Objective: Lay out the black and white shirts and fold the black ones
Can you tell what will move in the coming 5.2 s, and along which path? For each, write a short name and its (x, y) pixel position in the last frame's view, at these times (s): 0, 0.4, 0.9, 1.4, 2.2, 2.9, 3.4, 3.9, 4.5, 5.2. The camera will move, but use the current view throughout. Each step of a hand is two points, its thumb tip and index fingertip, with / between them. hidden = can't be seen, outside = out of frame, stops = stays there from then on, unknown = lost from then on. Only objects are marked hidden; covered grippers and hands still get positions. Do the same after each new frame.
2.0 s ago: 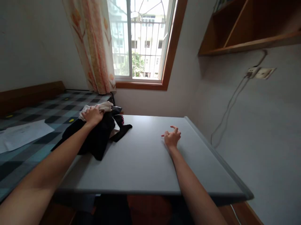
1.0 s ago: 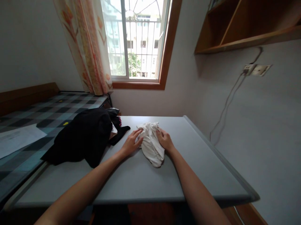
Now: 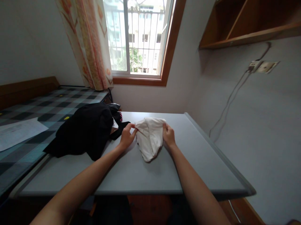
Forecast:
white T-shirt: (150, 137) (154, 137) (152, 138) (153, 137) (155, 133) (149, 133) (159, 133) (158, 132) (156, 135) (149, 138)
left hand: (137, 128)/(137, 128) (140, 132)/(141, 129) (141, 136)/(141, 136) (137, 130)/(138, 128) (132, 126)/(135, 124) (143, 140)/(144, 127) (125, 120)/(128, 124) (146, 144)/(148, 134) (139, 130)/(141, 132) (140, 134)/(139, 128)
right hand: (163, 124)/(159, 126) (165, 125)/(168, 122) (162, 125)/(160, 127) (176, 125)/(175, 122) (178, 122)/(176, 122) (152, 135)/(150, 136) (181, 126)/(185, 121) (156, 130)/(155, 131) (153, 129)/(150, 128) (156, 131)/(154, 132)

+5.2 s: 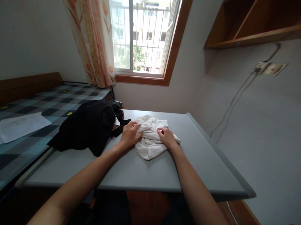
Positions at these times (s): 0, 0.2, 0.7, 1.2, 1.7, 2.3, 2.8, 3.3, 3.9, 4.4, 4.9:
white T-shirt: (150, 137) (150, 137) (147, 137) (146, 136) (147, 136) (161, 133) (154, 124) (160, 127) (159, 129) (157, 129) (145, 138)
left hand: (142, 132)/(141, 127) (136, 126)/(137, 125) (131, 123)/(134, 119) (130, 119)/(130, 118) (134, 126)/(134, 121) (145, 146)/(146, 141) (121, 113)/(122, 114) (147, 139)/(148, 137) (139, 135)/(140, 126) (132, 124)/(136, 123) (135, 128)/(136, 115)
right hand: (158, 130)/(156, 131) (158, 131)/(158, 133) (159, 133)/(158, 129) (165, 125)/(165, 126) (161, 129)/(161, 125) (185, 125)/(186, 124) (186, 119)/(188, 117) (154, 133)/(152, 125) (184, 125)/(184, 120) (152, 133)/(151, 134) (144, 125)/(141, 124)

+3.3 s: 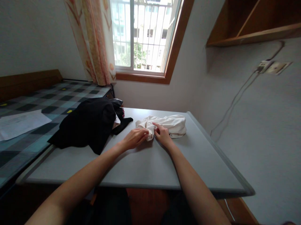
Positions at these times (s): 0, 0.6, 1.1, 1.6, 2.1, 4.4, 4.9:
white T-shirt: (161, 126) (160, 128) (157, 127) (146, 136) (146, 137) (212, 163) (164, 150)
left hand: (147, 137)/(149, 135) (139, 133)/(141, 124) (132, 122)/(136, 121) (135, 127)/(136, 113) (136, 129)/(136, 114) (131, 85)/(135, 86) (145, 121)/(149, 120)
right hand: (154, 131)/(153, 124) (185, 123)/(185, 119) (153, 132)/(152, 133) (144, 123)/(141, 122) (152, 117)/(155, 120) (287, 69)/(264, 79) (174, 123)/(176, 122)

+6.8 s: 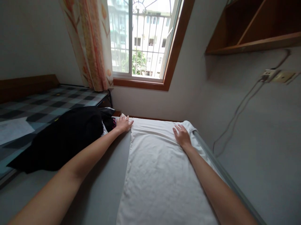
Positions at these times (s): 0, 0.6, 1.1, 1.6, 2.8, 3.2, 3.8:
white T-shirt: (161, 167) (161, 172) (159, 170) (161, 173) outside stops
black T-shirt with LIFE print: (63, 136) (63, 136) (63, 136) (63, 136) (64, 111) (100, 132) (130, 150)
left hand: (133, 122)/(128, 117) (145, 145)/(139, 134) (143, 139)/(139, 129) (145, 158)/(146, 149) (31, 54)/(58, 68) unknown
right hand: (174, 129)/(175, 126) (174, 137)/(177, 134) (170, 142)/(175, 137) (173, 142)/(176, 137) (174, 147)/(175, 142) stops

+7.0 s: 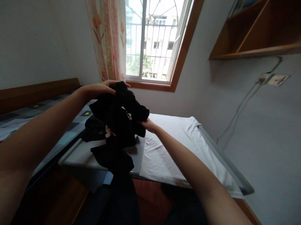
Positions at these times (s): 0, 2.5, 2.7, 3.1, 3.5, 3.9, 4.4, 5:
black T-shirt with LIFE print: (119, 122) (176, 149) (175, 142) (174, 150) (172, 150) (173, 148) (172, 146) (174, 138)
left hand: (116, 97)/(125, 89) (151, 128)/(153, 127) (151, 111)/(151, 108) (153, 119)/(152, 118) (147, 114)/(146, 114) (145, 114)/(143, 114) (149, 116)/(155, 114) (150, 110)/(157, 105)

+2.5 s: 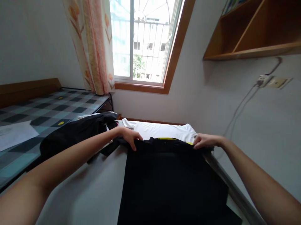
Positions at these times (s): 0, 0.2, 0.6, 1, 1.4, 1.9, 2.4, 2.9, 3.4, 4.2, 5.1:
black T-shirt with LIFE print: (169, 178) (169, 166) (168, 171) (166, 172) (166, 169) (166, 164) (167, 158) (164, 152) (165, 160) (165, 164) (164, 165)
left hand: (136, 147)/(140, 144) (138, 121)/(139, 118) (142, 130)/(141, 128) (135, 124)/(134, 123) (132, 124)/(130, 123) (137, 126)/(144, 123) (137, 119)/(147, 113) (132, 113)/(134, 107) (132, 113)/(131, 109) (138, 144)/(139, 141) (130, 134)/(133, 133)

